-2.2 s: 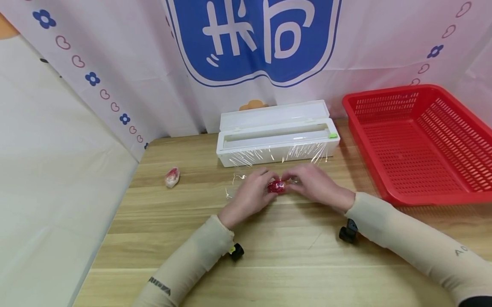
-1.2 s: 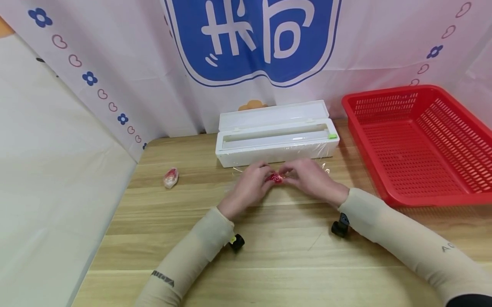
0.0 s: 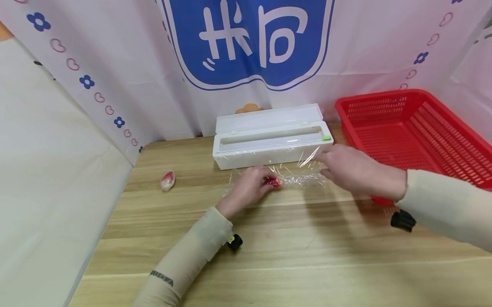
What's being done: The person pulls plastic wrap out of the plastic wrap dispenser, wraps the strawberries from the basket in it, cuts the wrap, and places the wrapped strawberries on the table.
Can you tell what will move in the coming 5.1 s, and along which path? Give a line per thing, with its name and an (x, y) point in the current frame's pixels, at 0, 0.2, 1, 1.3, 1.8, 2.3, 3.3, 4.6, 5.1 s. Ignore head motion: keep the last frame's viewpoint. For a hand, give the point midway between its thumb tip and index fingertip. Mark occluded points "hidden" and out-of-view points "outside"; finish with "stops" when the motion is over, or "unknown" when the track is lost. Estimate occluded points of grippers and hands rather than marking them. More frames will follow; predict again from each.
sheet of clear plastic wrap: (286, 173) (287, 173) (285, 173) (286, 173) (298, 174) stops
green slide cutter of the dispenser: (327, 138) (327, 138) (327, 138) (327, 138) (327, 138) (323, 137) (308, 139) (218, 150) (218, 151)
left hand: (271, 183) (269, 184) (270, 184) (270, 184) (299, 144) (320, 138) (302, 142) (213, 150) (233, 156)
right hand: (309, 169) (314, 161) (314, 155) (314, 154) (315, 151) (316, 149) (318, 152) stops

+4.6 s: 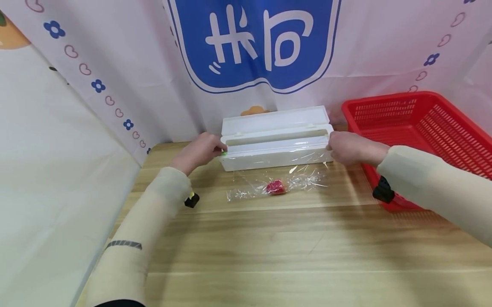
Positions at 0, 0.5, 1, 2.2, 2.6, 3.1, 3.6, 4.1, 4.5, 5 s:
red strawberry: (275, 188) (275, 188) (278, 187) (284, 201) (284, 205) (287, 209) (288, 209) (287, 210) (287, 208) (285, 206)
sheet of clear plastic wrap: (278, 182) (278, 182) (291, 179) (291, 188) (290, 189) (292, 193) (292, 193) (291, 199) (292, 203) (290, 204)
left hand: (218, 153) (237, 158) (274, 190) (280, 203) (281, 206) (281, 208) (281, 207) (280, 212) (280, 209) (280, 207)

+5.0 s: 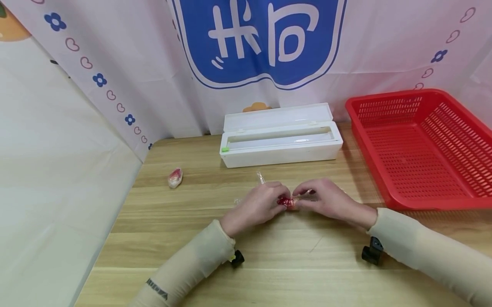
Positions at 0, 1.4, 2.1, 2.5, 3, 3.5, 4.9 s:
red strawberry: (287, 203) (288, 197) (290, 182) (286, 181) (284, 184) (280, 185) (279, 190)
sheet of clear plastic wrap: (292, 201) (291, 197) (291, 182) (291, 182) (288, 183) (285, 183) (297, 207)
left hand: (282, 205) (277, 196) (270, 183) (273, 181) (275, 182) (272, 181) (271, 183)
right hand: (285, 203) (282, 199) (286, 184) (283, 183) (279, 187) (277, 183) (279, 181)

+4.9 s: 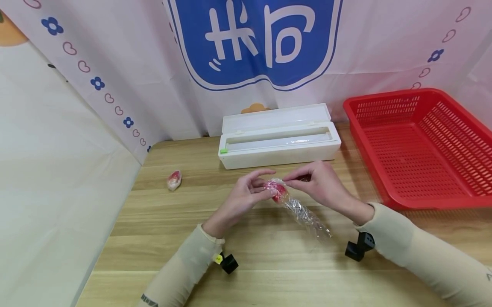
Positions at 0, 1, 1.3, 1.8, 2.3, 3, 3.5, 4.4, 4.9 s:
red strawberry: (278, 191) (276, 187) (277, 187) (275, 184) (278, 184) (281, 185) (282, 186) (275, 181) (275, 181)
sheet of clear plastic wrap: (296, 208) (293, 202) (293, 205) (293, 206) (288, 207) (280, 211) (276, 213) (271, 209) (276, 205)
right hand: (278, 182) (279, 182) (277, 187) (274, 188) (274, 185) (281, 180) (278, 179) (275, 199) (263, 214)

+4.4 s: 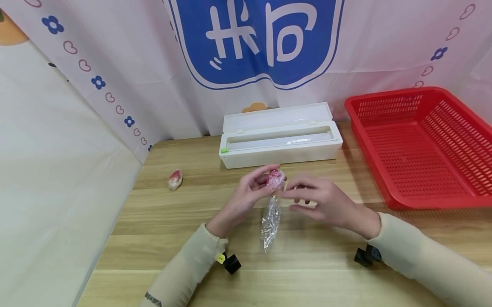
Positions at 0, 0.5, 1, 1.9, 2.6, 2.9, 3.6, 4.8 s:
red strawberry: (276, 180) (276, 180) (272, 180) (284, 191) (281, 192) (282, 193) (283, 193) (283, 183)
sheet of clear plastic wrap: (272, 209) (277, 204) (277, 199) (286, 190) (283, 191) (286, 191) (287, 190) (284, 183)
left hand: (271, 176) (271, 176) (268, 175) (280, 185) (283, 190) (279, 186) (278, 191) (274, 181)
right hand: (276, 199) (264, 214) (268, 208) (277, 181) (277, 182) (279, 182) (283, 180) (281, 176)

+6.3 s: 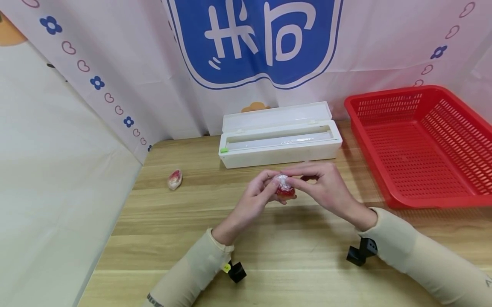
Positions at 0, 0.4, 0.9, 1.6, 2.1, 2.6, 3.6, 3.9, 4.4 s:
left hand: (276, 177) (276, 176) (279, 180) (275, 181) (278, 179) (275, 183) (271, 184) (272, 185) (276, 191)
right hand: (277, 176) (278, 176) (278, 179) (279, 179) (279, 178) (278, 179) (276, 181) stops

